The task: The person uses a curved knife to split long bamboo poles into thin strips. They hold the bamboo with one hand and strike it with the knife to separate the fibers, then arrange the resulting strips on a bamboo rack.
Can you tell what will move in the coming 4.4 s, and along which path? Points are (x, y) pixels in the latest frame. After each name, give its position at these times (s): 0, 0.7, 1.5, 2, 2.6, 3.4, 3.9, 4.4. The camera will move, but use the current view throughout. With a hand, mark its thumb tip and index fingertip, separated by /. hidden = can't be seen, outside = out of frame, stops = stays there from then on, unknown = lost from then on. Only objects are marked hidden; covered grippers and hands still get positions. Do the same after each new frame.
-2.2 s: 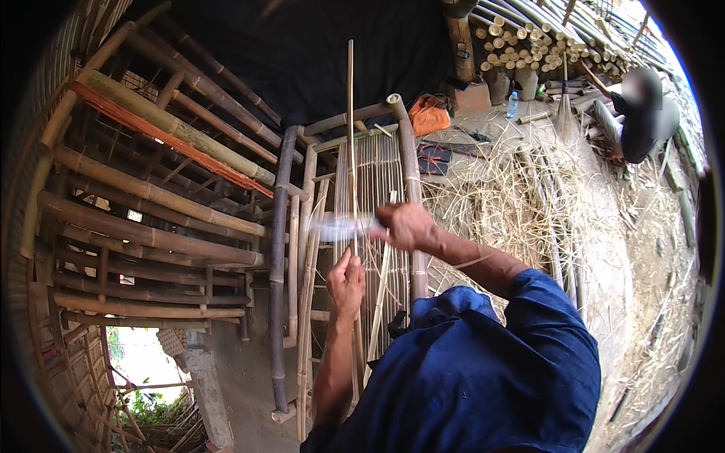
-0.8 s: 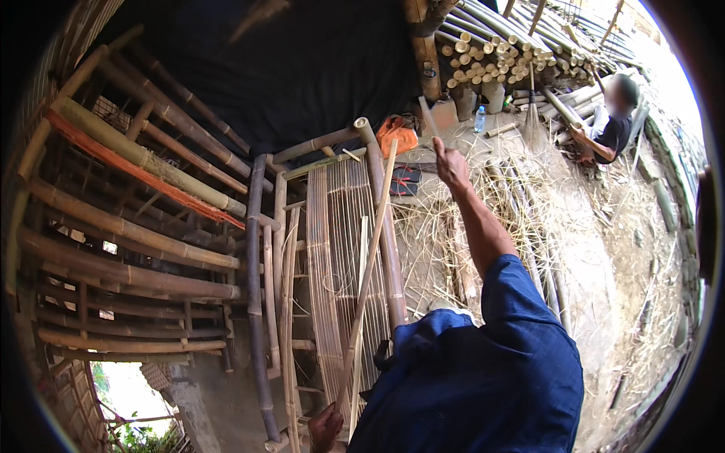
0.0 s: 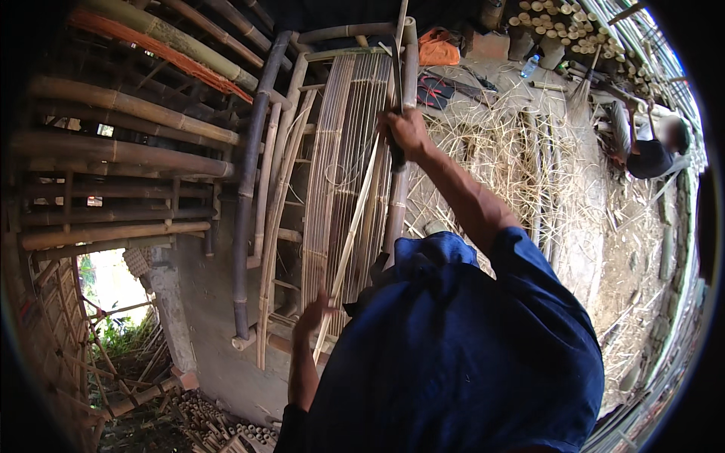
black-handled knife: (397, 108) (360, 169) (355, 186) (368, 162) (353, 166) (379, 130) (373, 145) (427, 55)
long thin bamboo strip: (395, 125) (342, 147) (340, 136) (341, 143) (340, 131) (357, 131) (360, 132) (397, 123)
left hand: (320, 286)/(332, 296) (343, 227)/(349, 230) (345, 227)/(352, 233) (341, 230)/(344, 239) (340, 256)/(344, 265) (346, 256)/(350, 260) (341, 271)/(342, 277) (336, 326)/(337, 325)
right hand: (383, 113)/(381, 119) (367, 175)/(386, 162) (359, 198)/(377, 180) (362, 179)/(387, 169) (356, 160)/(380, 153) (386, 139)/(398, 130) (373, 151)/(395, 153) (407, 62)/(409, 77)

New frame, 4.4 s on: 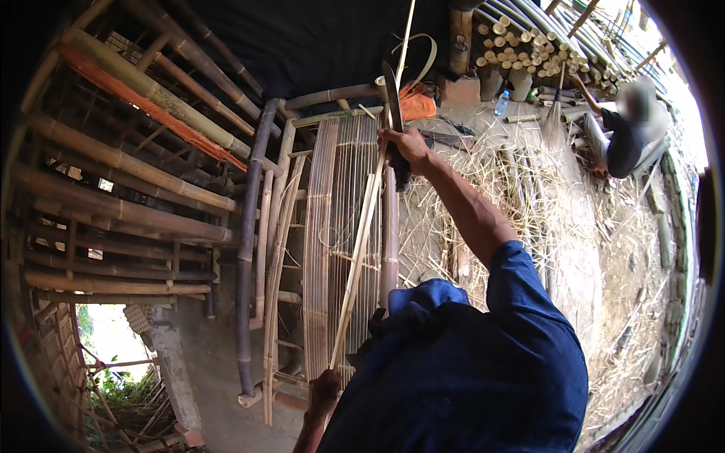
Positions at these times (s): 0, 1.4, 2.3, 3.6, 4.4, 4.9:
black-handled knife: (395, 119) (316, 265) (305, 250) (341, 200) (409, 86) (334, 249)
long thin bamboo strip: (375, 187) (313, 228) (302, 208) (333, 215) (344, 233) (328, 238)
left hand: (339, 377)/(340, 376) (330, 249)/(324, 244) (316, 301)/(307, 275) (331, 263)/(335, 253) (312, 339)/(315, 330) (322, 286)/(321, 281)
right hand: (378, 128)/(382, 142) (335, 273)/(352, 255) (318, 248)/(340, 232) (351, 213)/(371, 210) (420, 110)/(432, 105) (340, 253)/(364, 244)

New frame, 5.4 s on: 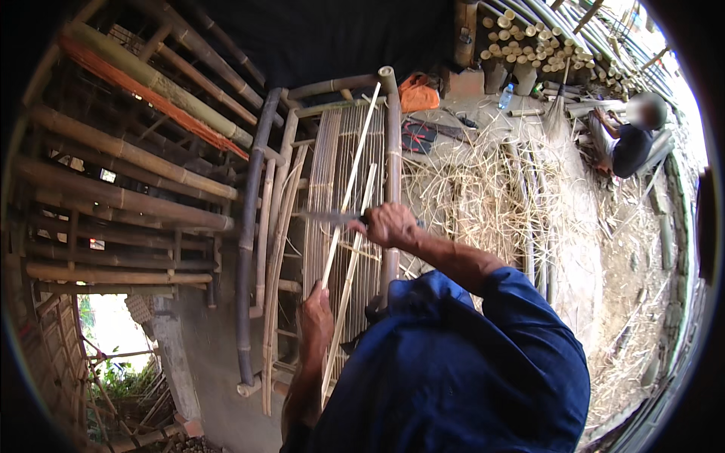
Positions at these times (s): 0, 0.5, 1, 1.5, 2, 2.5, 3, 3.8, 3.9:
black-handled knife: (346, 219) (380, 157) (377, 186) (366, 216) (362, 212) (369, 195) (380, 194) (307, 235) (301, 234)
long thin bamboo strip: (336, 232) (345, 226) (342, 241) (349, 243) (345, 241) (362, 221) (366, 252) hidden hidden
left hand: (324, 291)/(321, 282) (318, 316)/(317, 307) (337, 293)/(340, 286) (343, 287)/(345, 279) (342, 303)/(344, 294) (352, 303)/(355, 295) (359, 303)/(352, 297) unknown
right hand: (349, 231)/(374, 227) (385, 158)/(410, 166) (380, 189)/(406, 190) (362, 231)/(386, 227) (366, 223)/(386, 223) (364, 218)/(368, 227) (373, 219)/(378, 230) (318, 261)/(322, 263) (311, 262)/(317, 264)

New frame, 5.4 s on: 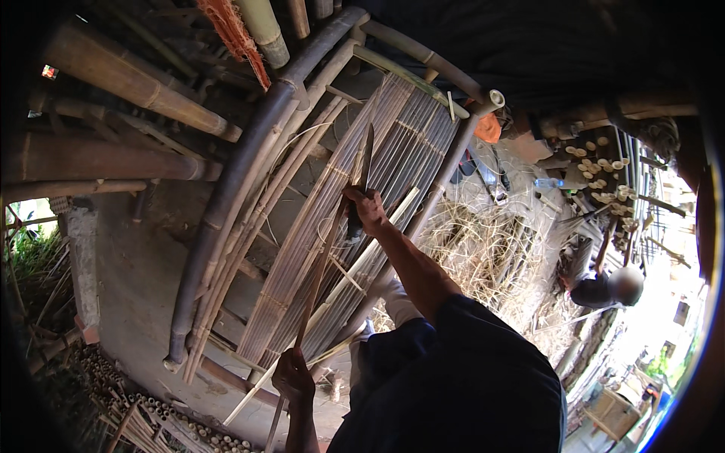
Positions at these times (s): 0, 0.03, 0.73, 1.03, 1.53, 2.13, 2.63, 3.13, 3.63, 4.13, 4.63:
black-handled knife: (365, 176) (366, 176) (371, 206) (374, 198) (342, 215) stops
long thin bamboo strip: (324, 258) (323, 258) (307, 232) (300, 223) (268, 275) (260, 300) (261, 300) (262, 298) (270, 286) (274, 274) (270, 281)
left hand: (296, 349)/(297, 353) (295, 350)/(296, 354) (270, 300)/(267, 306) (274, 283)/(259, 278) (261, 307)/(247, 315) (244, 322)/(235, 326) (248, 323)/(239, 327) (243, 329)/(237, 331) (245, 318)/(234, 321) (255, 299)/(250, 301) (259, 298)/(256, 299)
right hand: (348, 192)/(343, 197) (348, 192)/(343, 198) (358, 217)/(365, 217) (365, 213)/(385, 202) (291, 257)/(275, 247) (280, 257)/(281, 252) (286, 258)/(288, 253) (283, 256)/(286, 251) (287, 243)/(281, 221) (295, 240)/(289, 213) (297, 247)/(289, 227)

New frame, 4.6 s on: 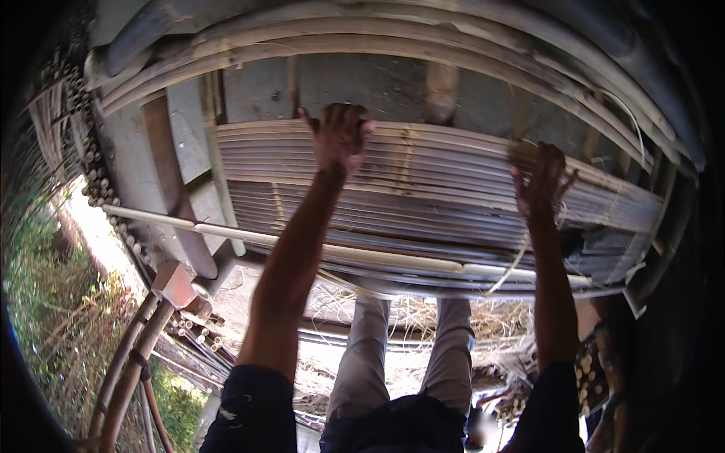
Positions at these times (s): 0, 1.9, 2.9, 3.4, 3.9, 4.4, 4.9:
black-handled knife: (580, 237) (580, 237) (582, 243) (676, 233) (665, 237) (676, 220) (664, 233)
long thin bamboo strip: (425, 128) (424, 136) (554, 133) (545, 151) (548, 150) (545, 145) (547, 152)
left hand: (376, 120)/(358, 107) (237, 105)/(206, 110) (596, 167)/(581, 158) (591, 164)/(580, 169) (594, 165)/(582, 167) (593, 166)/(578, 156) (591, 166)/(579, 163)
right hand: (513, 162)/(541, 142) (488, 140)/(505, 135) (553, 255)/(551, 257) (670, 233)/(674, 230) (648, 250)/(657, 254) (671, 223)/(676, 216) (647, 249)/(656, 254)

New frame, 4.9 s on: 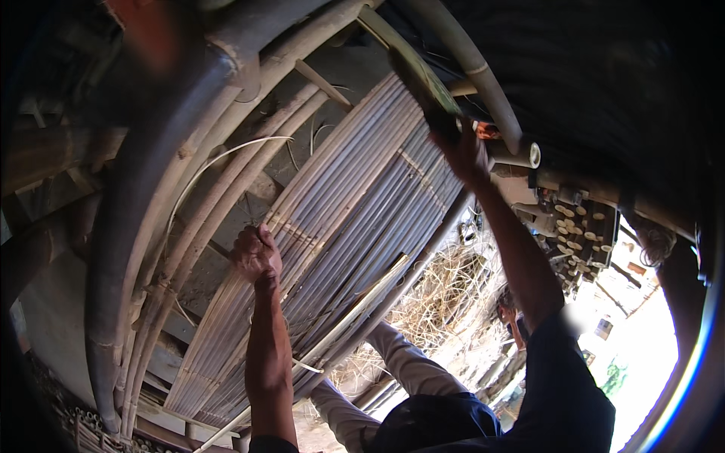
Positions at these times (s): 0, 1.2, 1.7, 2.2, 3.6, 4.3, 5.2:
black-handled knife: (424, 96) (390, 223) (390, 223) (390, 223) (390, 223) (396, 228) (390, 226)
long thin bamboo strip: (275, 211) (254, 199) (243, 200) (243, 200) (243, 200) (247, 210) (244, 194)
left hand: (263, 223)/(258, 235) (260, 221)/(248, 234) (334, 302)/(324, 293) (290, 332)/(274, 322) (255, 298)/(231, 287) (215, 241)/(203, 247) (260, 218)/(255, 219)
right hand: (431, 141)/(456, 116) (467, 283)/(468, 283) (492, 308)/(489, 311) (486, 386)/(484, 387) (397, 284)/(411, 264) (390, 268)/(408, 244) (382, 271)/(400, 244)

